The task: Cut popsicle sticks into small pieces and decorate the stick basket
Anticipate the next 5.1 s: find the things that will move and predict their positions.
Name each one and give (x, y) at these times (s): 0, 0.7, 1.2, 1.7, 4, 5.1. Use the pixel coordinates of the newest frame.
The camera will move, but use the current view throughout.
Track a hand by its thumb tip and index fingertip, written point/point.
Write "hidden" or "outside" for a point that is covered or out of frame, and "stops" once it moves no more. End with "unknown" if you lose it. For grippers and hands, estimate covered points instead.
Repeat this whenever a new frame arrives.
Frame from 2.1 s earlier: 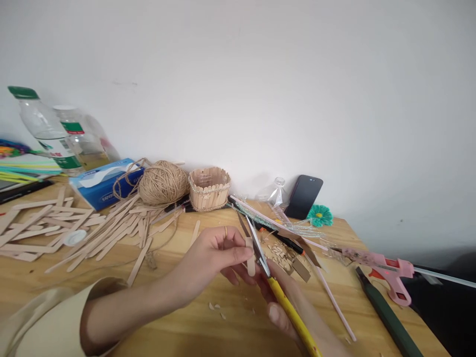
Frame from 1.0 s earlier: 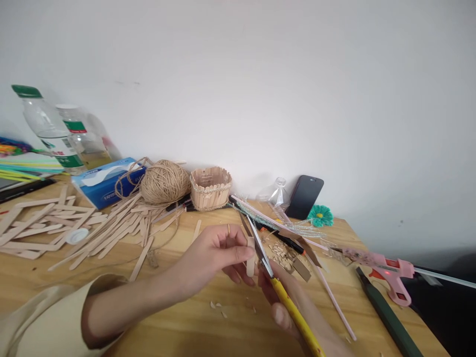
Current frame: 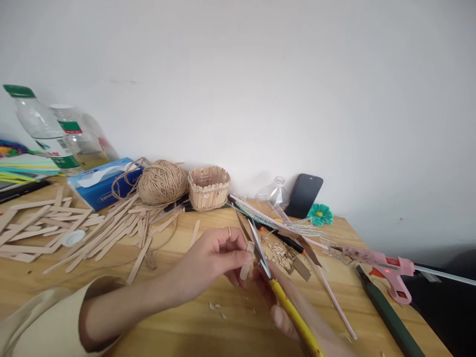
short popsicle stick piece: (247, 261) (244, 261) (242, 260) (242, 259) (250, 245) (250, 245)
left hand: (259, 253)/(244, 260) (260, 255)/(244, 260) (255, 254)/(241, 261) (254, 254)/(240, 261) (255, 242)/(246, 247) (253, 243)/(246, 247)
right hand: (266, 306)/(255, 286) (276, 314)/(247, 273) (278, 314)/(246, 272) (276, 314)/(256, 286) (285, 300)/(253, 286) unknown

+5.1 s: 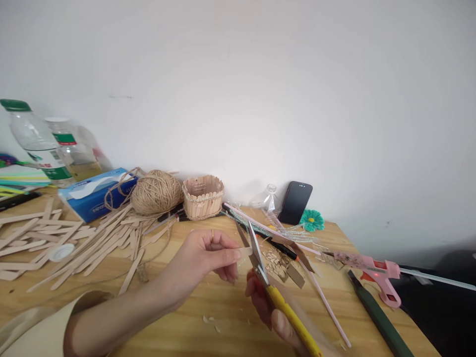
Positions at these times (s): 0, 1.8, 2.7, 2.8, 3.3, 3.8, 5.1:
yellow and red scissors: hidden (267, 292) (264, 293) (264, 293) (264, 293) (272, 281) (294, 276)
short popsicle stick piece: (241, 253) (232, 248) (229, 245) (229, 245) (229, 243) (227, 241) (251, 287)
left hand: (244, 251)/(237, 255) (241, 247)/(245, 260) (236, 241)/(239, 260) (235, 241)/(238, 261) (235, 241)/(235, 262) (237, 240)/(233, 254) (253, 289)/(251, 290)

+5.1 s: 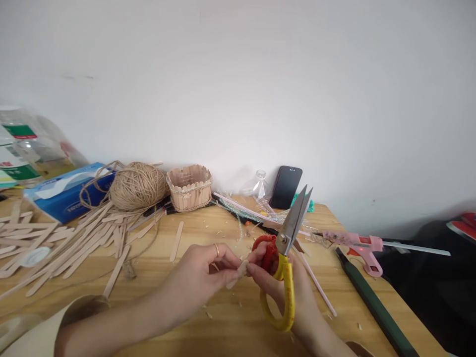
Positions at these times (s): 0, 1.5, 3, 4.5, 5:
yellow and red scissors: (282, 258) (256, 276) stops
short popsicle stick piece: (239, 272) (224, 249) (220, 247) (224, 249) (226, 249)
left hand: (241, 274)/(240, 275) (232, 246)/(222, 246) (229, 247)/(223, 247) (229, 250)/(225, 249) (233, 250)/(229, 252)
right hand: (246, 265)/(254, 263) (243, 293)/(249, 288) (245, 293)/(256, 293) (251, 283)/(239, 283) (247, 293)/(236, 282)

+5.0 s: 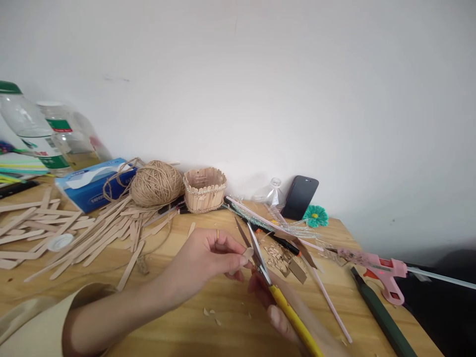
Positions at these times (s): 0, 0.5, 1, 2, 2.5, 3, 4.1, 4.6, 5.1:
yellow and red scissors: (273, 289) (275, 290) (275, 290) (274, 291) (274, 291) (274, 291) (278, 280) (270, 290) (266, 294)
short popsicle stick piece: (244, 258) (241, 256) (240, 254) (239, 256) (239, 254) (231, 244) (244, 244) (244, 259) (245, 262)
left hand: (251, 260)/(246, 262) (243, 259)/(243, 260) (241, 254)/(243, 254) (245, 256)/(239, 259) (244, 254)/(238, 255) (242, 248)/(236, 247) (246, 240)/(243, 239) (250, 255)/(239, 252) (250, 255)/(238, 258)
right hand: (263, 307)/(247, 292) (265, 307)/(260, 302) (269, 309)/(268, 304) (271, 314)/(260, 307) (265, 314)/(263, 307) (265, 311)/(272, 309) (274, 294)/(259, 290) (260, 308)/(244, 297) (256, 310)/(252, 306)

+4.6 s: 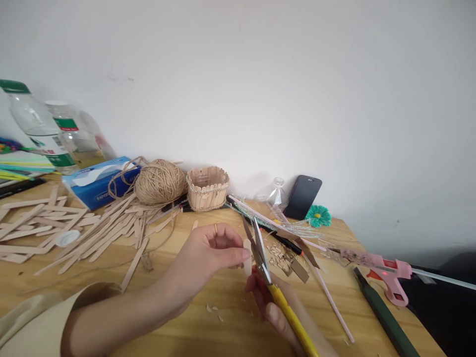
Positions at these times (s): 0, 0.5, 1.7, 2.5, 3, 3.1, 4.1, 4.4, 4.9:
yellow and red scissors: (273, 289) (270, 292) hidden (274, 288) (272, 288) (272, 289) (276, 276) (280, 271) (281, 269)
short popsicle stick piece: (248, 257) (249, 260) (235, 233) (241, 246) (240, 251) (241, 251) (240, 240) (239, 238) (229, 226)
left hand: (253, 253)/(243, 250) (254, 253)/(242, 256) (240, 233)/(238, 229) (245, 248)/(241, 249) (245, 252)/(242, 254) (245, 251)/(242, 254) (242, 242)/(237, 245) (243, 242)/(239, 240) (234, 231)/(228, 229)
right hand: (263, 306)/(247, 295) (260, 307)/(255, 304) unknown

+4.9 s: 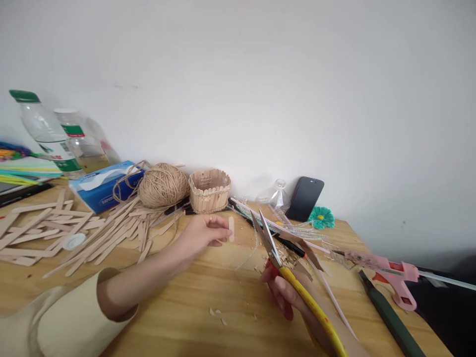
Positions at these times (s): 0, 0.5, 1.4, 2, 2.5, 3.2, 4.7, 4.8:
yellow and red scissors: (284, 272) (281, 272) (273, 284) (273, 285) (272, 285) (273, 288) (273, 293) (273, 293)
short popsicle stick piece: (231, 229) (225, 223) (244, 243) (245, 246) (247, 245) (248, 248) (250, 252) (250, 252)
left hand: (237, 233)/(230, 232) (232, 224)/(224, 225) (244, 249)/(241, 244) (244, 250)/(244, 247) (246, 252)/(245, 248) (250, 252)/(248, 253) (253, 259)/(251, 256) (253, 258)/(251, 257)
right hand: (274, 276)/(269, 290) (274, 276)/(271, 293) (258, 296)/(267, 305) (259, 295)/(260, 296) (254, 298)/(267, 295) (255, 302)/(275, 296) (256, 309)/(276, 301) (257, 308)/(276, 300)

